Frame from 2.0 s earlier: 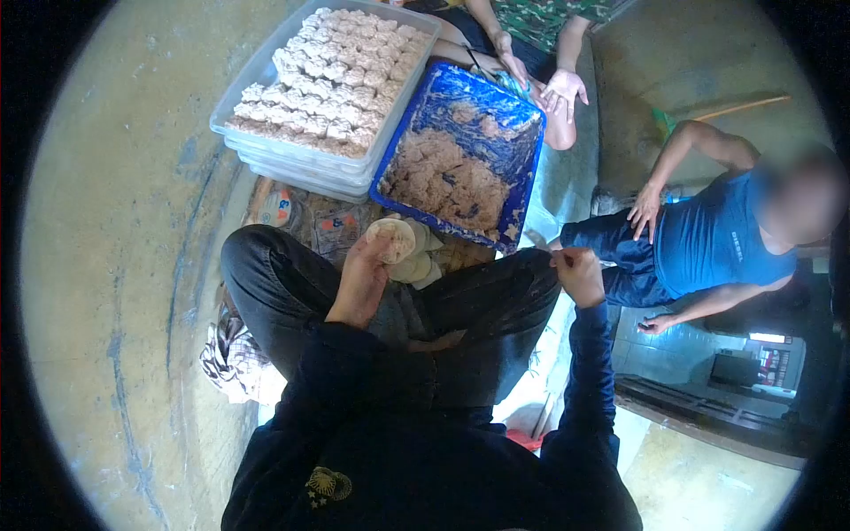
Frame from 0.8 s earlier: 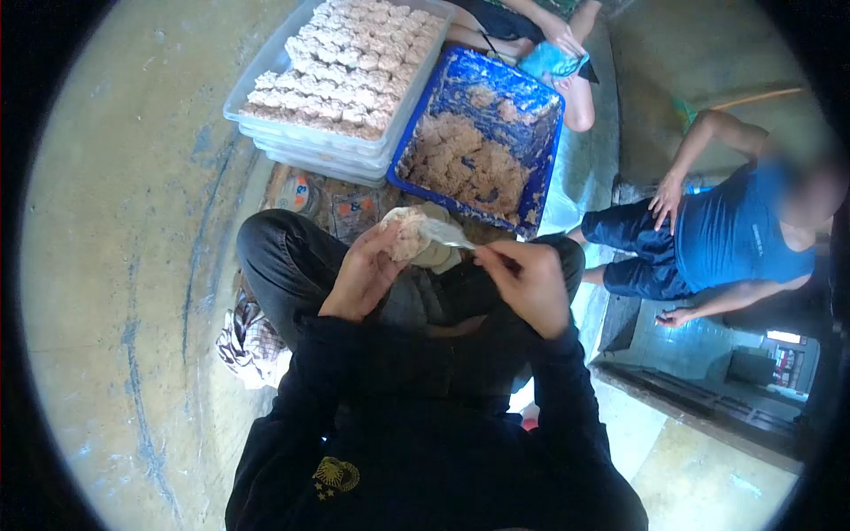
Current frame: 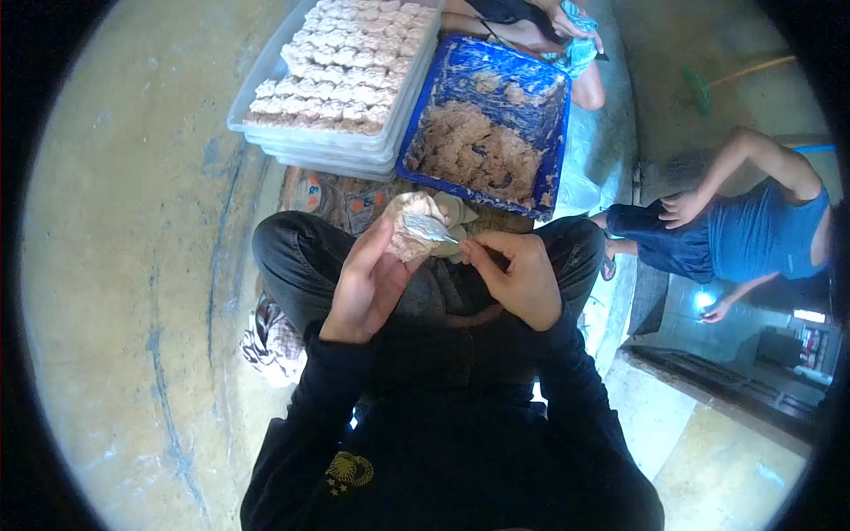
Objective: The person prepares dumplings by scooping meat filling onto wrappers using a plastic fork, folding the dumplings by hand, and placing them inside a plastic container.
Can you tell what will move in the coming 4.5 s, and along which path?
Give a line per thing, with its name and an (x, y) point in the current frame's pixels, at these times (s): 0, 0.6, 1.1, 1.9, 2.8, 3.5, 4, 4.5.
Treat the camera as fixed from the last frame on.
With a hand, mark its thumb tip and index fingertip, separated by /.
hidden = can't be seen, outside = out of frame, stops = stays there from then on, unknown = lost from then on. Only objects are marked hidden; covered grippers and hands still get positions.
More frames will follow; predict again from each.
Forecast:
fork: (442, 235) (504, 248) (474, 264) (464, 260) (474, 240) (455, 240) (445, 234) (443, 233)
dumpling (round wrapper with meat filling): (413, 226) (418, 238) (441, 241) (426, 242) (391, 219) (422, 236) (421, 231) (419, 225)
left hand: (384, 213)/(416, 200) (447, 245)/(454, 226) (486, 277)/(468, 237) (471, 280)/(452, 208) (430, 238)/(429, 222) (443, 251)/(434, 235) (449, 253)/(441, 235) (444, 248)/(436, 232)
right hand: (471, 251)/(477, 255) (515, 264)/(513, 275) (488, 276)/(485, 279) (486, 280)/(488, 279) (502, 255)/(504, 255) (475, 244)/(495, 253) (469, 240)/(488, 254) (458, 242)/(482, 253)

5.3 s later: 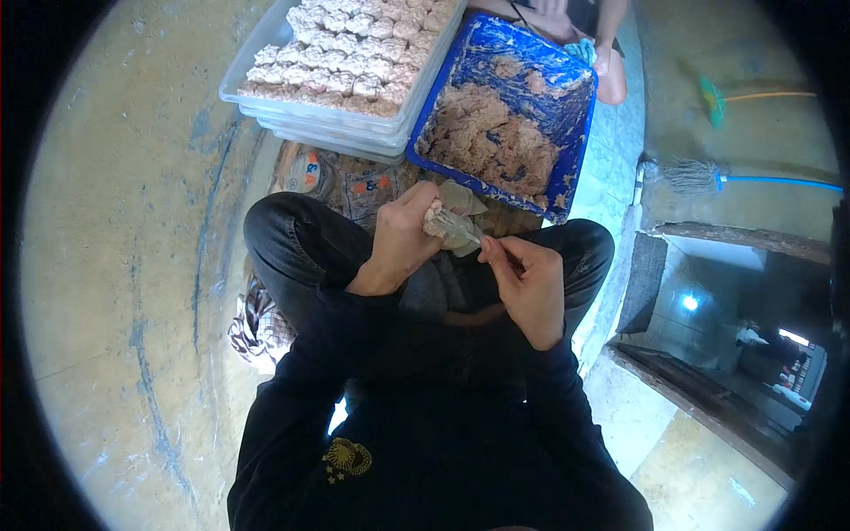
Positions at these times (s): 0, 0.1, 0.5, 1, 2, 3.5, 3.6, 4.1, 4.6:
fork: (466, 231) (470, 230) (548, 216) (487, 258) (584, 233) hidden (562, 220) (511, 251) (496, 236)
dumpling (round wrapper with meat filling): (434, 218) (434, 214) (416, 199) (437, 219) (430, 202) (426, 195) (418, 192) (445, 219) (434, 226)
left hand: (448, 215)/(438, 208) (448, 216)/(440, 199) (456, 205)/(445, 213) (458, 228)/(465, 202) (465, 217)/(457, 204) (454, 197)/(449, 181) (450, 191)/(441, 192) (474, 234)/(469, 220) (469, 250)/(462, 227)
right hand: (484, 244)/(488, 253) (490, 244)/(489, 250) (554, 241)/(556, 225) (515, 278)/(507, 277) (599, 275)/(597, 255) (558, 243)/(559, 229) (555, 246)/(561, 226) (547, 271)/(548, 259) (516, 262)/(519, 252)

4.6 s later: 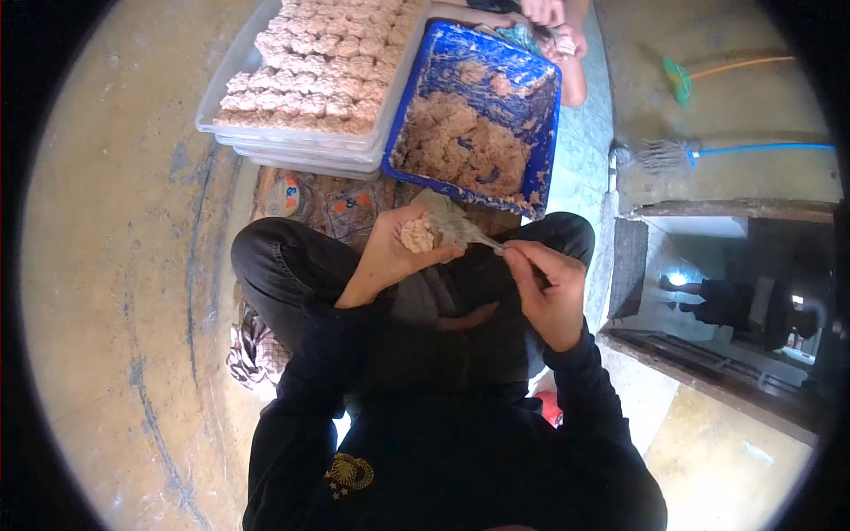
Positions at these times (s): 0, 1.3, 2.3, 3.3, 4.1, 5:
fork: (478, 238) (548, 205) (525, 208) (531, 147) (496, 255) (499, 217)
dumpling (round wrapper with meat filling): (417, 235) (408, 173) (351, 79) (427, 221) (428, 246) (257, 45)
left hand: (454, 254)/(445, 233) (432, 196)/(429, 140) (344, 80)/(362, 48) (458, 253)/(461, 205) (477, 242)/(457, 237) (256, 56)/(257, 43)
right hand: (500, 260)/(502, 251) (564, 243)/(557, 239) (539, 226)/(540, 226) (564, 163)/(565, 166) (523, 277)/(533, 271) (521, 234)/(517, 238)

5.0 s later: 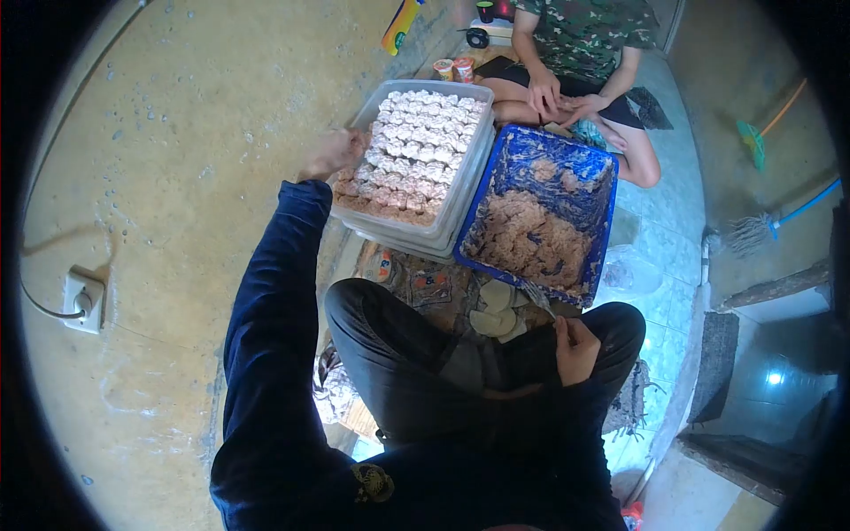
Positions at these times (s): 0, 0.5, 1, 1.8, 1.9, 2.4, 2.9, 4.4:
fork: (543, 303) (538, 306) (541, 307) (542, 303) (573, 286) (655, 120) (616, 216) (597, 217)
left hand: (360, 153)/(360, 142) (365, 151)/(367, 143) (283, 312)/(263, 297) (366, 395)/(349, 372) (360, 386)/(343, 365) (347, 363)/(341, 353) (351, 361)/(344, 354) (355, 364)/(342, 348)
right hand: (560, 319)/(560, 323) (556, 322)/(559, 326) (555, 320)/(558, 322) (552, 328)/(553, 321) (575, 311)/(573, 304) (664, 138)/(652, 132) (620, 234)/(610, 234) (602, 238)/(595, 241)

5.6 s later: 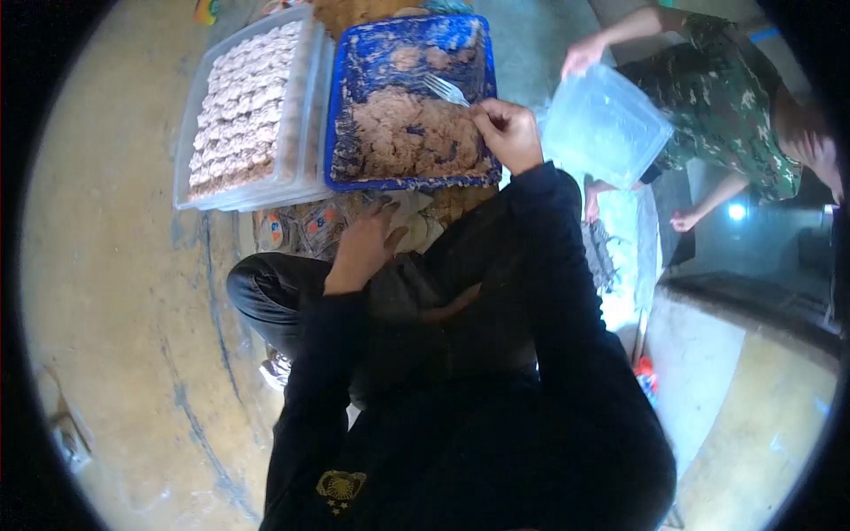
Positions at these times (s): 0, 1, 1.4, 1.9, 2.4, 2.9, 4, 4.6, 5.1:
fork: (456, 97) (383, 149) (407, 154) (419, 200) (413, 167) (408, 138) (400, 186) (408, 189) (404, 202)
dumpling (round wrapper with meat filling): hidden (358, 213) (371, 184) (374, 185) (349, 188) (347, 190) (361, 198) (376, 194) (373, 187)
left hand: (401, 228)/(395, 206) (338, 200)/(356, 197) (346, 185)/(366, 175) (352, 184)/(370, 172) (330, 180)/(349, 172) (334, 180)/(347, 170) (344, 183)/(364, 166) (364, 191)/(387, 177) (347, 184)/(372, 165)
right hand: (473, 112)/(474, 113) (387, 148)/(399, 151) (428, 157)/(429, 163) (434, 202)/(444, 211) (463, 133)/(478, 130) (417, 136)/(426, 143) (413, 185)/(424, 195) (424, 188)/(440, 191) (422, 208)/(437, 211)

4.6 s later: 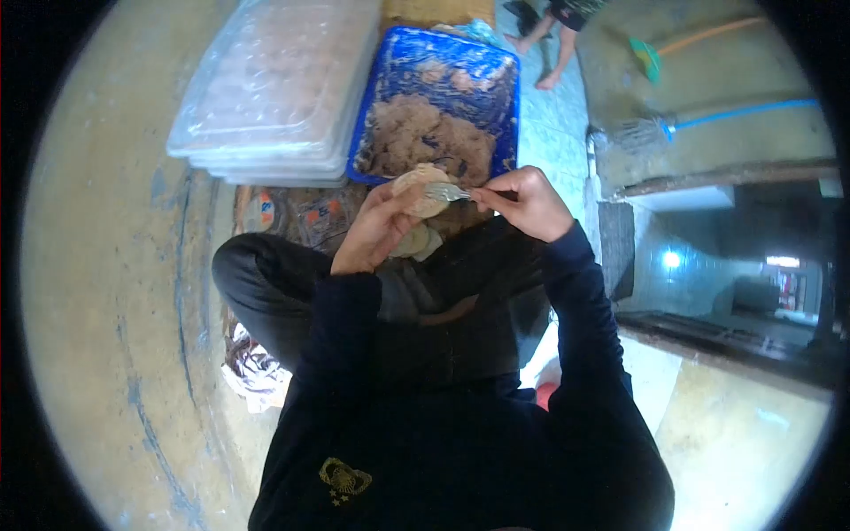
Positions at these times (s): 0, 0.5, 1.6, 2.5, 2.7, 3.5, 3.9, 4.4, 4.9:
fork: (457, 194) (447, 205) (478, 235) (465, 238) (436, 253) (425, 253) (457, 235) (430, 234) (426, 238)
dumpling (round wrapper with meat filling): (422, 191) (419, 184) (425, 238) (381, 232) (404, 237) (402, 237) (377, 218) (393, 226) (397, 232)
left hand: (415, 186)/(433, 178) (398, 175)/(419, 164) (476, 275)/(476, 223) (419, 257)/(417, 227) (456, 257)/(434, 228) (453, 269)/(433, 227) (414, 236)/(408, 220) (426, 243)/(420, 224) (433, 258)/(417, 242)
right hand: (476, 196)/(484, 202) (466, 214)/(472, 220) (490, 248)/(484, 264) (480, 252)/(482, 260) (460, 273)/(461, 281) (450, 274)/(457, 278) (479, 255)/(486, 255) (453, 242)/(473, 254) (452, 239)/(474, 247)

